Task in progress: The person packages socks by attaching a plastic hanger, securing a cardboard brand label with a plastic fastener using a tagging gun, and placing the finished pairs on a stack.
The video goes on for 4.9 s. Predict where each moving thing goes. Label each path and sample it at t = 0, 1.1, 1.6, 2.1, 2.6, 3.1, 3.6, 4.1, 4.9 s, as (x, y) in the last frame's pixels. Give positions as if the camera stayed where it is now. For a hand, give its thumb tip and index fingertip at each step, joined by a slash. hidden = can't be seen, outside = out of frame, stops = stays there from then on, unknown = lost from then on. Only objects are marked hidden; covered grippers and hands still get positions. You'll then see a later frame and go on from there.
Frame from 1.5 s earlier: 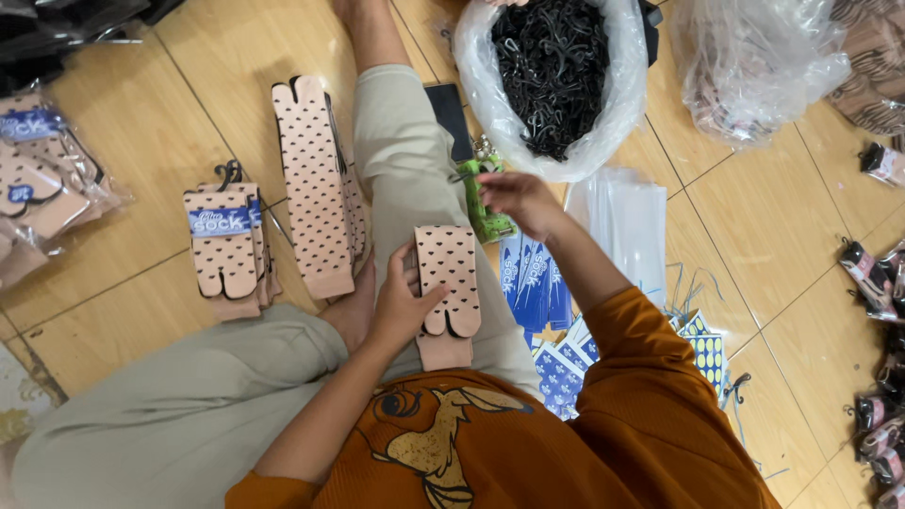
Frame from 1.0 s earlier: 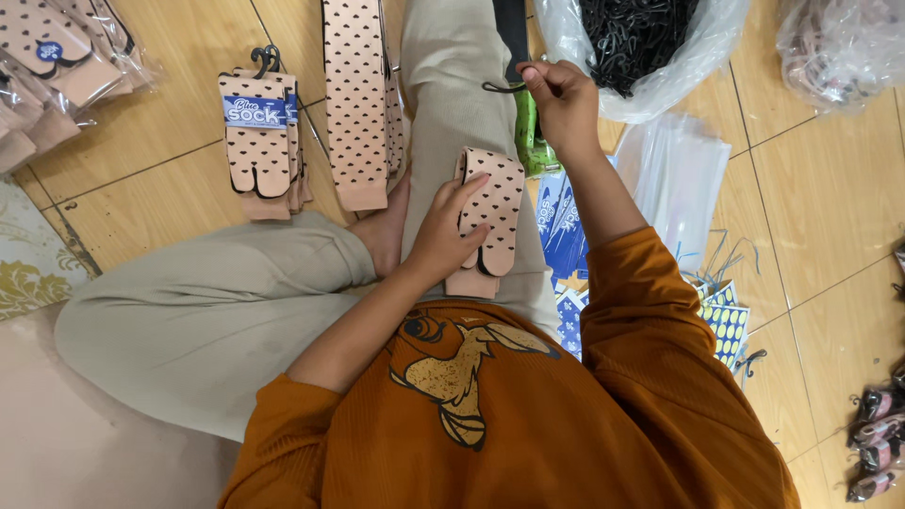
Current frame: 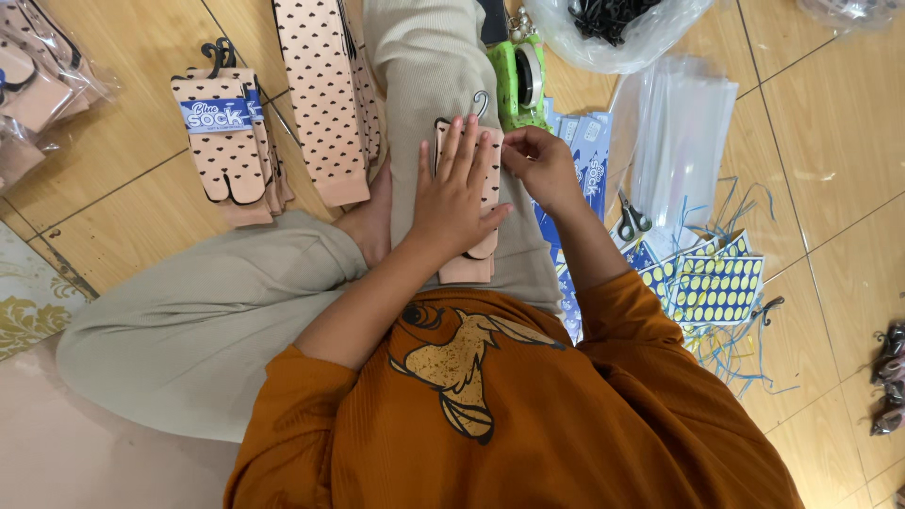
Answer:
pink heart-patterned sock pair: (471, 198) (471, 200) (474, 202) (478, 206) (467, 135) (458, 134) (460, 134) (444, 128) (217, 153)
black plastic sock hanger: (478, 109) (478, 109) (478, 109) (490, 165) (501, 218) (501, 220) (501, 219) (487, 208) (211, 68)
blue cardboard sock label: hidden (575, 168) (473, 145) (484, 180) (526, 152) (483, 174) (481, 173) (467, 162) (212, 130)
left hand: (507, 205)/(490, 132) (452, 265)/(433, 206) (475, 266)/(477, 252) (465, 167)/(448, 152) (460, 194)/(470, 191) (467, 173)/(474, 158) (465, 173)/(469, 164) (424, 182)/(432, 147) (296, 124)/(296, 100)
right hand: (501, 151)/(500, 147) (577, 198)/(586, 182) (512, 141)/(512, 134) (508, 172)/(523, 151) (527, 168)/(541, 140) (493, 175)/(522, 143) (538, 155)/(535, 154) (498, 112)/(511, 99) outside

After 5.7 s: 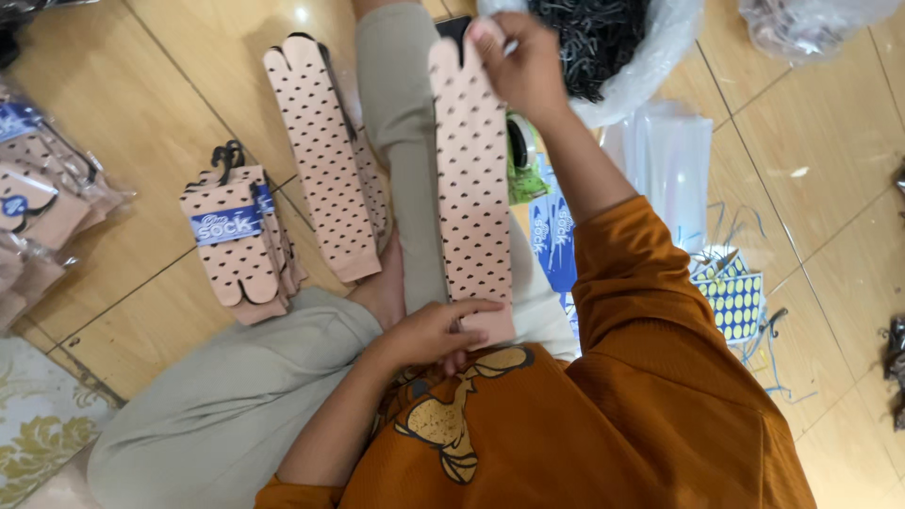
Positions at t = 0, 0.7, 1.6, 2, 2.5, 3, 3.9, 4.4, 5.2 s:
pink heart-patterned sock pair: (474, 191) (475, 263) (491, 276) (490, 280) (495, 276) (489, 273) (489, 283) (489, 283) (484, 218)
black plastic sock hanger: hidden hidden (574, 63) (437, 205) (486, 193) (486, 193) (486, 193) (486, 193) (523, 293)
blue cardboard sock label: hidden hidden hidden hidden hidden (592, 211) (575, 207) (479, 231) (531, 224)
left hand: (479, 325)/(495, 310) (480, 227)/(475, 216) (496, 261)/(453, 231) (494, 268)/(494, 249) (502, 271)/(480, 224) (470, 282)/(430, 226) (423, 284)/(400, 247) (458, 256)/(429, 223) (479, 274)/(484, 282)
right hand: (484, 22)/(484, 34) (584, 67)/(569, 60) (578, 63)/(577, 59) (453, 210)/(442, 202) (568, 203)/(581, 189) (569, 242)/(581, 241) (593, 211)/(594, 206) (498, 229)/(502, 206) (533, 235)/(534, 224)

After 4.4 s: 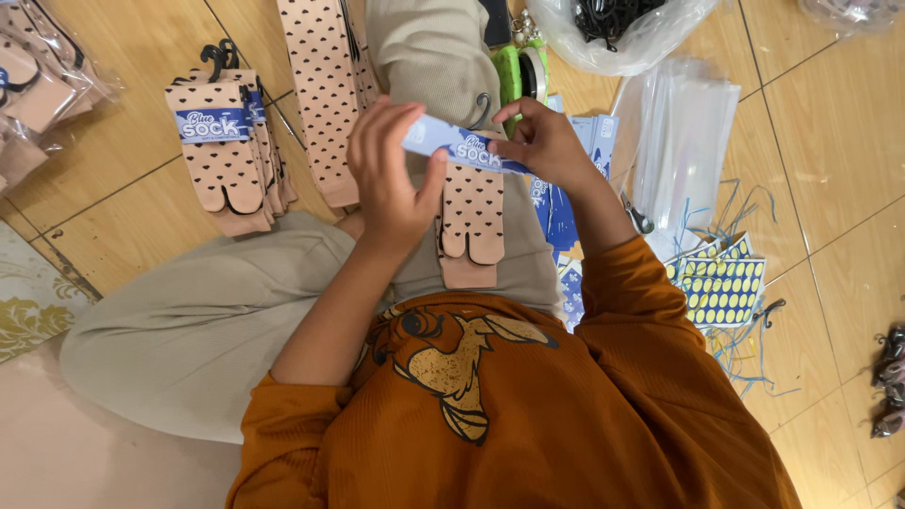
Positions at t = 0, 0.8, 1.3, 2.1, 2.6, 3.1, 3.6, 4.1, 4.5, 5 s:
pink heart-patterned sock pair: (472, 209) (475, 132) (465, 128) (464, 126) (302, 187) (206, 144) stops
pink heart-patterned sock pair: (322, 88) (322, 88) (322, 88) (322, 88) (322, 88) (328, 77) (459, 126) (475, 202) (475, 196) (479, 207)
black plastic sock hanger: (481, 112) (506, 217) (503, 218) (504, 215) (346, 137) (166, 48) (196, 57) stops
black plastic sock hanger: hidden hidden hidden hidden hidden hidden hidden hidden outside (467, 126)
blue cardboard sock label: (470, 148) (527, 154) (485, 180) (487, 171) (299, 157) (200, 120) stops
left hand: (436, 152)/(408, 110) (461, 189)/(465, 198) (473, 172)/(477, 158) (473, 170)/(480, 159) (134, 145)/(151, 113) (177, 157)/(128, 113) (438, 253)/(457, 243) (483, 157)/(479, 148) (482, 167)/(451, 146) (480, 196)/(484, 170)
right hand: (490, 149)/(497, 124) (527, 161)/(528, 148) (484, 190)/(500, 171) (508, 158)/(500, 133) (289, 169)/(288, 138) outside outside (588, 26)/(578, 21) outside (483, 114)/(467, 123)

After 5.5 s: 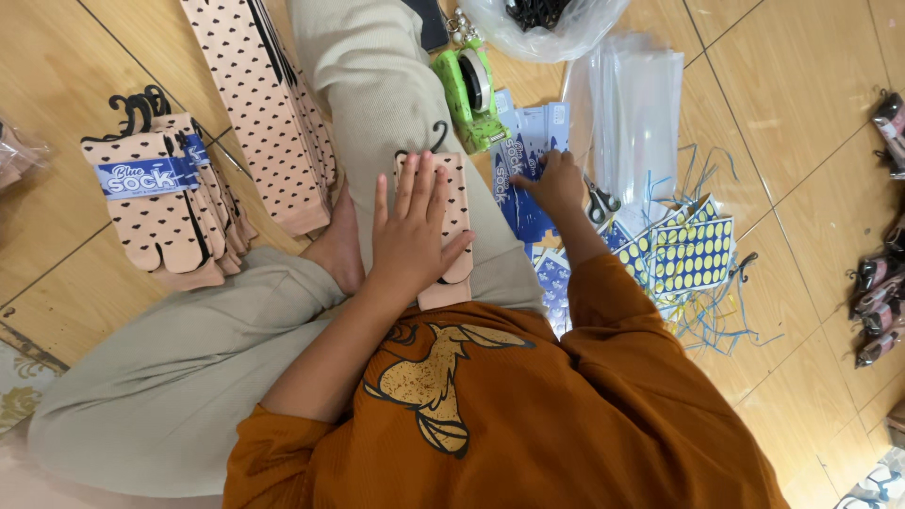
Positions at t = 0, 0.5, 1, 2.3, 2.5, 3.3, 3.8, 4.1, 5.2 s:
pink heart-patterned sock pair: (441, 226) (442, 225) (442, 225) (413, 144) (409, 140) (404, 143) (162, 219) (135, 199) (150, 201)
pink heart-patterned sock pair: (257, 113) (257, 113) (257, 113) (257, 113) (257, 113) (257, 113) (257, 113) (259, 107) (425, 206)
black plastic sock hanger: (437, 139) (437, 139) (437, 139) (464, 221) (466, 220) (468, 219) (153, 107) (72, 103) (115, 105)
blue cardboard sock label: (533, 163) (514, 116) (535, 132) (445, 177) (444, 180) (436, 183) (141, 191) (114, 170) (138, 171)
left hand: (474, 222)/(445, 162) (369, 193)/(350, 151) (370, 191)/(354, 158) (409, 192)/(415, 190) (426, 187)/(426, 169) (423, 187)/(426, 175) outside/(3, 190) (120, 216)/(61, 183) (404, 121)/(426, 132)
right hand: (514, 170)/(543, 159) (525, 136)/(528, 122) (532, 158)/(537, 152) (445, 196)/(442, 184) (444, 202)/(465, 175) (458, 174)/(449, 154) (166, 217)/(180, 185) outside (443, 204)/(430, 207)

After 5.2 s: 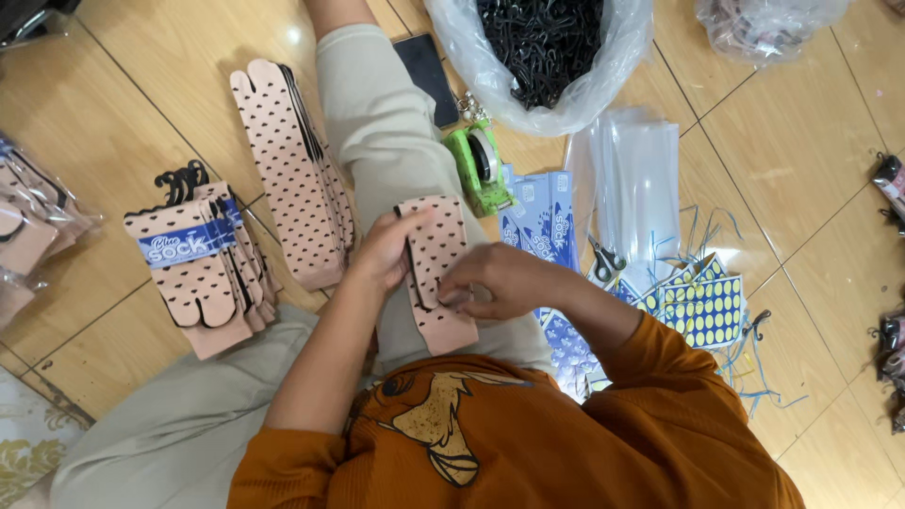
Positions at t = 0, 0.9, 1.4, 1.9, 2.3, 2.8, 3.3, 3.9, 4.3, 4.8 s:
pink heart-patterned sock pair: (438, 271) (441, 269) (435, 274) (445, 287) (440, 282) (425, 224) stops
black plastic sock hanger: hidden (397, 158) (425, 201) (425, 201) (426, 202) (472, 304) (469, 301) stops
blue cardboard sock label: hidden hidden hidden (501, 183) (434, 243) (441, 256) (449, 270) (460, 255) stops
left hand: (420, 198)/(439, 204) (433, 268)/(412, 235) (433, 289)/(408, 240) (475, 286)/(447, 235) (417, 248)/(388, 213) (442, 271)/(435, 283) (434, 268)/(436, 266) (441, 259)/(445, 249) stops
right hand: (455, 277)/(442, 281) (409, 141)/(410, 134) (492, 182)/(490, 171) (514, 214)/(511, 207) (438, 247)/(448, 221) (476, 249)/(467, 249) (452, 282)/(449, 260) (509, 211)/(513, 214) (500, 189)/(500, 189) (515, 214)/(512, 220)

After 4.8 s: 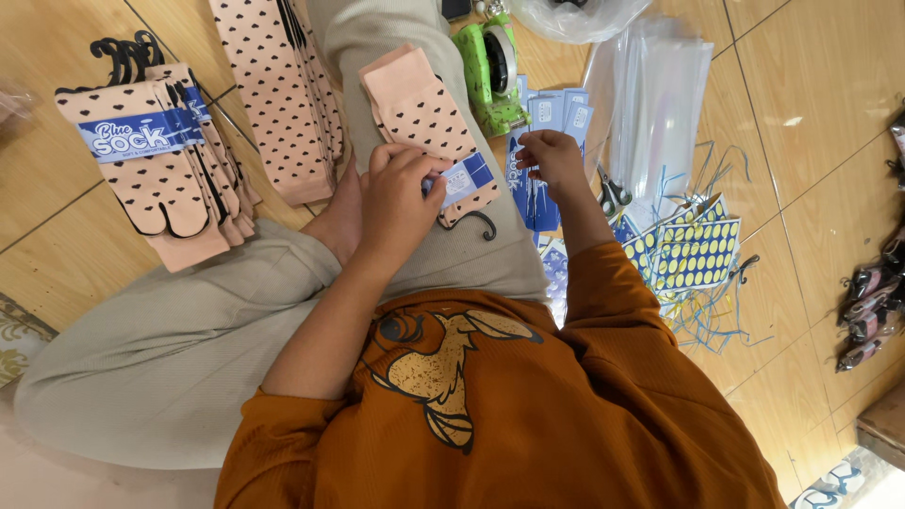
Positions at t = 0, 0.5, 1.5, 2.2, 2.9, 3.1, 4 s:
pink heart-patterned sock pair: (426, 131) (425, 134) (138, 172) (145, 182) stops
pink heart-patterned sock pair: (269, 88) (269, 88) (254, 68) (381, 82) (436, 205) stops
black plastic sock hanger: (478, 222) (477, 225) (44, 60) (87, 73) stops
blue cardboard sock label: (464, 177) (462, 181) (117, 139) (126, 144) stops
left hand: (442, 180)/(446, 173) (443, 183)/(448, 172) (125, 189)/(36, 139) (359, 236)/(373, 230) (434, 161)/(434, 143) (430, 157)/(429, 141) (434, 185)/(386, 152)
right hand: (526, 135)/(521, 142) (477, 163)/(491, 164) outside outside outside outside outside

